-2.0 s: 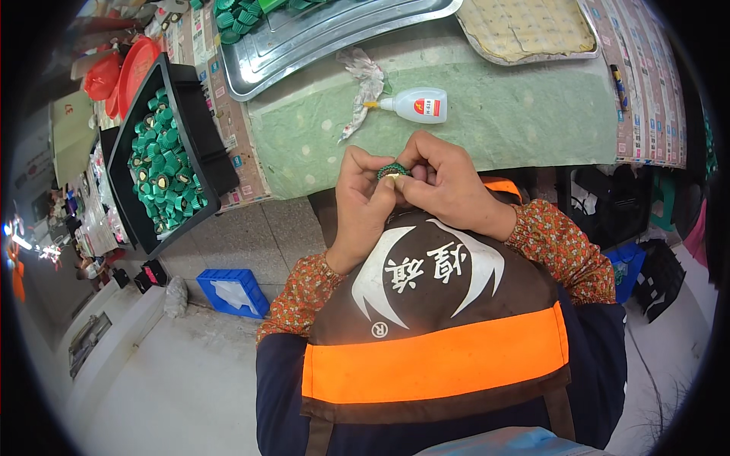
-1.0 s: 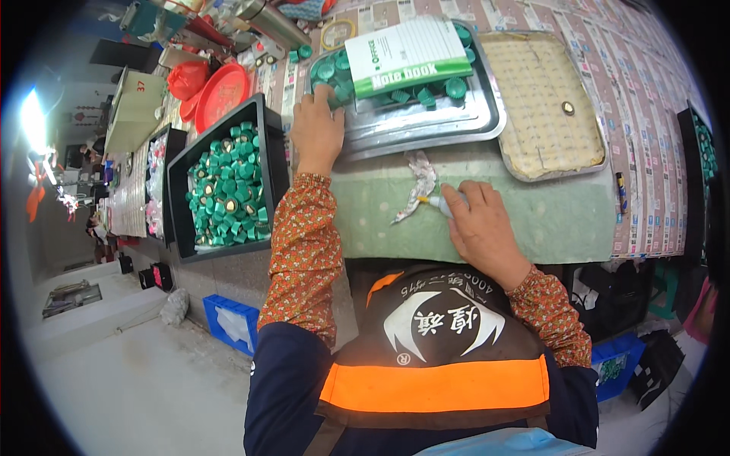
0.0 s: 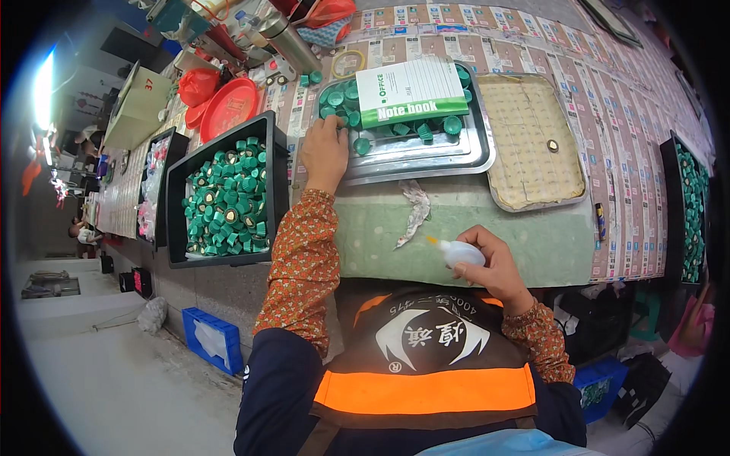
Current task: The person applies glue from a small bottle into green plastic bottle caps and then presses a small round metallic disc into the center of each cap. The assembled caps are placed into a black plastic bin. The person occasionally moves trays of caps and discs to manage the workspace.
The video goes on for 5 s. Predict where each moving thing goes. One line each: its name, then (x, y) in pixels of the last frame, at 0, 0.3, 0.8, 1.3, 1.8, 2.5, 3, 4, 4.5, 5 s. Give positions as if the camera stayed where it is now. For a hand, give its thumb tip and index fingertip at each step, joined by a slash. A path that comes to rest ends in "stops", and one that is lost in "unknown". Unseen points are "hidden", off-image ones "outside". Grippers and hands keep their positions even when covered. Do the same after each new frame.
small glue bottle with yellow nozzle: (461, 253) (462, 221) (449, 238) (463, 258) (458, 284) (457, 285) (458, 280) (451, 261) (442, 267) (448, 232)
green plastic cap: hidden (403, 187) (432, 255) (408, 251) (408, 260) (414, 265) (412, 267) (390, 265) (388, 262) (368, 248)
left hand: (346, 132)/(339, 126) (395, 200)/(397, 191) (422, 259)/(427, 242) (390, 246)/(413, 234) (391, 250)/(417, 244) (398, 253)/(424, 251) (394, 256)/(420, 265) (372, 264)/(388, 262) (382, 267)/(381, 255) (376, 259)/(361, 232)
right hand: (458, 265)/(460, 247) (449, 231)/(453, 211) (438, 247)/(448, 224) (455, 270)/(457, 244) (444, 293)/(449, 268) (445, 291)/(449, 271) (446, 284)/(451, 268) (445, 268)/(448, 247) (438, 276)/(440, 253) (448, 237)/(456, 222)

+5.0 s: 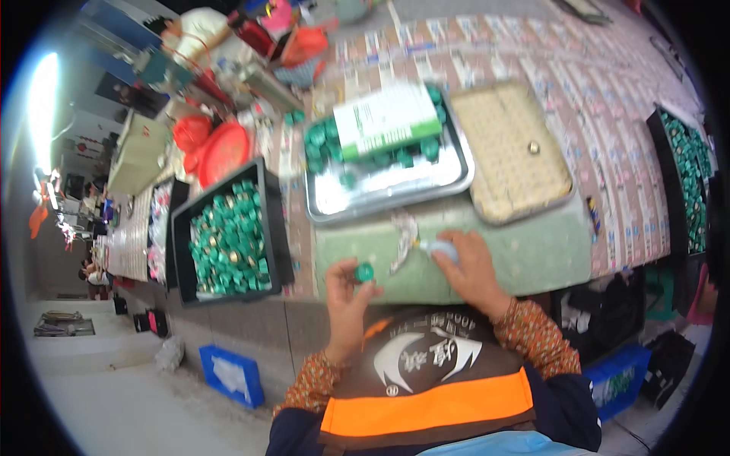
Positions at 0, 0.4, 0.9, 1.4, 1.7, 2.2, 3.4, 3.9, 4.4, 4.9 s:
small glue bottle with yellow nozzle: (440, 250) (445, 235) stops
green plastic cap: (364, 272) (374, 264) (374, 266) (376, 270) (394, 271) (395, 281) (412, 289) stops
round metallic disc: (534, 147) (534, 147) (540, 148) (525, 180) (496, 255) (494, 256) (421, 289) (420, 291) stops
left hand: (373, 282)/(356, 258) (372, 271)/(375, 251) (371, 274)/(375, 249) (374, 279)/(379, 255) (388, 276)/(399, 260) (386, 284)/(398, 263) (412, 299)/(411, 275) (404, 295)/(412, 280) (407, 295)/(418, 279) (414, 300)/(419, 281)
right hand: (441, 255)/(448, 239) (454, 243)/(463, 221) (550, 158)/(550, 147) (522, 190)/(534, 184) (485, 258)/(505, 253) (507, 265)/(509, 251) (429, 301)/(431, 285) (429, 303)/(426, 285) (431, 308)/(431, 290) (427, 308)/(425, 291)

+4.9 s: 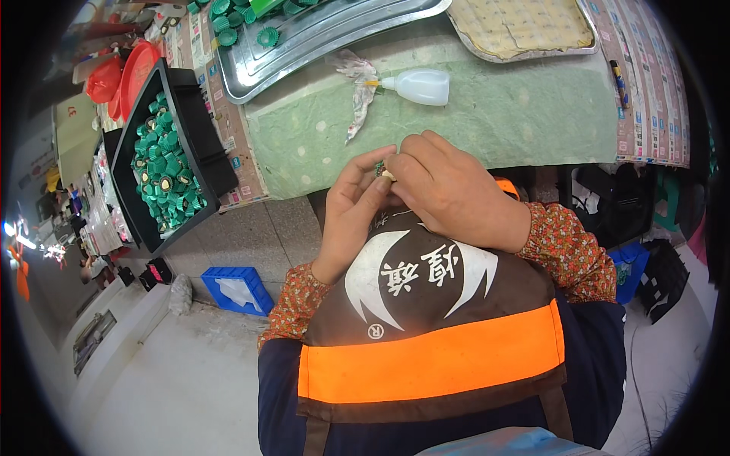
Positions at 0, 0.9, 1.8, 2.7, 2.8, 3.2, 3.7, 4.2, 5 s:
small glue bottle with yellow nozzle: (420, 87) (420, 87) (420, 87) (417, 61) outside outside outside hidden hidden
green plastic cap: (382, 169) (383, 172) (174, 175) hidden hidden hidden hidden hidden hidden
green and white notebook: (268, 5) (268, 5) (268, 5) (268, 5) (268, 5) (268, 5) (268, 5) outside outside
left hand: (386, 180)/(389, 151) (386, 174)/(382, 157) (168, 178)/(167, 170) (208, 180)/(202, 171) (211, 182)/(206, 173) (220, 187)/(216, 174) (224, 198)/(220, 186) (218, 187)/(215, 174) (300, 157)/(306, 136)
right hand: (404, 190)/(397, 167) (391, 174)/(399, 165) (412, 137)/(409, 124) (422, 82)/(399, 49) (361, 1)/outside outside outside outside unknown

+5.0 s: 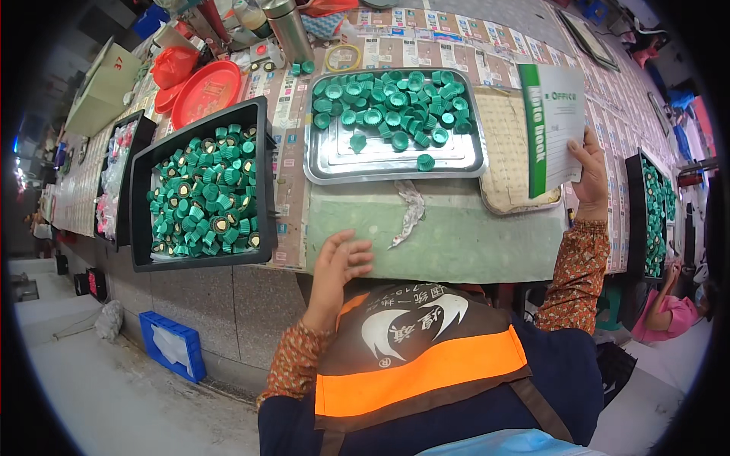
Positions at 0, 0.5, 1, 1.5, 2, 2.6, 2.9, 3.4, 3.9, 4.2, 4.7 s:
green and white notebook: (552, 128) (529, 169) (564, 158) stops
steel tray of green caps: (394, 125) (394, 126) (400, 117) (373, 90) (369, 170) (404, 199) (430, 144) (402, 114) stops
tray with yellowish lining: (511, 150) (511, 150) (516, 151) (526, 151) (549, 139) (546, 135) (547, 136) (544, 129) stops
left hand: (347, 246)/(350, 230) (347, 163)/(355, 167) (346, 147)/(352, 144) (303, 140)/(315, 127) (299, 239)/(303, 223) (353, 249)/(361, 240) (389, 181)/(394, 173) (361, 143)/(369, 148) (376, 184)/(383, 186) (398, 259)/(407, 245) (349, 264)/(358, 254)
right hand: (567, 142)/(563, 122) (555, 170)/(562, 160) (494, 205)/(498, 197) (510, 204)/(512, 204) (510, 163)/(511, 151) (517, 144)/(517, 138) (557, 177)/(552, 182) (503, 213)/(500, 212) (431, 240)/(425, 227) (441, 224)/(436, 204) (528, 208)/(530, 203)

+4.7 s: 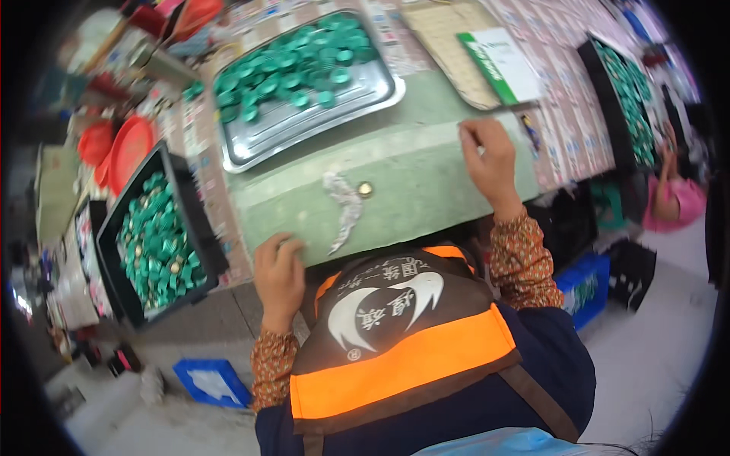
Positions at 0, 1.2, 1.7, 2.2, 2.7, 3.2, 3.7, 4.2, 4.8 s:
small glue bottle with yellow nozzle: hidden hidden hidden (237, 26) (238, 17) (286, 93) (322, 139) (332, 185) (368, 195)
left hand: (296, 258)/(299, 246) (269, 264)/(273, 254) (266, 273)/(268, 262) (241, 318)/(237, 308) (175, 285)/(163, 270) (183, 272)/(168, 263) (163, 274)/(157, 277) (149, 272)/(147, 260) (152, 259)/(135, 248)
right hand: (467, 134)/(466, 127) (460, 117)/(461, 111) (276, 57)/(278, 47) (239, 32)/(248, 17) (230, 29)/(240, 18) (287, 105)/(282, 90) (327, 155)/(319, 141) (340, 204)/(326, 187) (375, 215)/(361, 197)

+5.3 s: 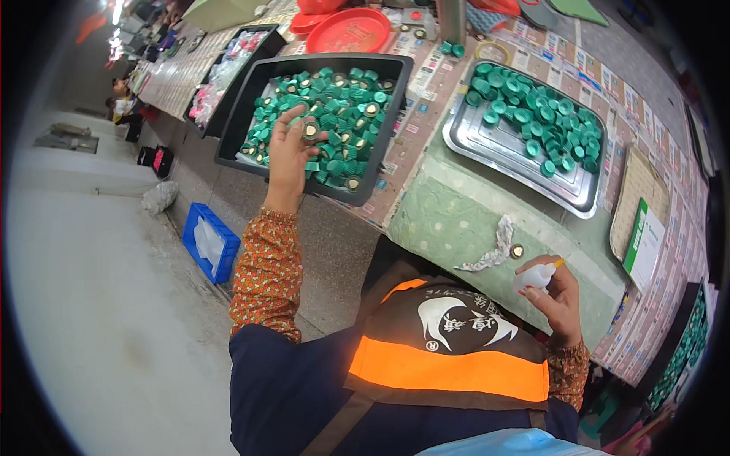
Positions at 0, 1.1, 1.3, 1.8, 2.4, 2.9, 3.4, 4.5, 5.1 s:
small glue bottle with yellow nozzle: (536, 277) (566, 263) (557, 264) (553, 267) (557, 243) (557, 255) (557, 247) (525, 280) (518, 303)
green plastic cap: (490, 117) (483, 123) (488, 127) (501, 138) (516, 151) (516, 151) (517, 167) (482, 268) (479, 262)
left hand: (302, 124)/(302, 110) (484, 124)/(486, 113) (516, 142)/(524, 130) (546, 156)/(555, 153) (498, 161)/(503, 156) (500, 135)/(501, 132) (519, 170)/(512, 159) (473, 258)/(485, 254) (472, 261)/(485, 250)
right hand: (528, 294)/(529, 272) (558, 265)/(559, 253) (550, 263)/(550, 253) (545, 268)/(546, 257) (551, 239)/(550, 234) (551, 250)/(551, 246) (543, 246)/(549, 237) (514, 289)/(524, 267) (503, 310)/(522, 285)

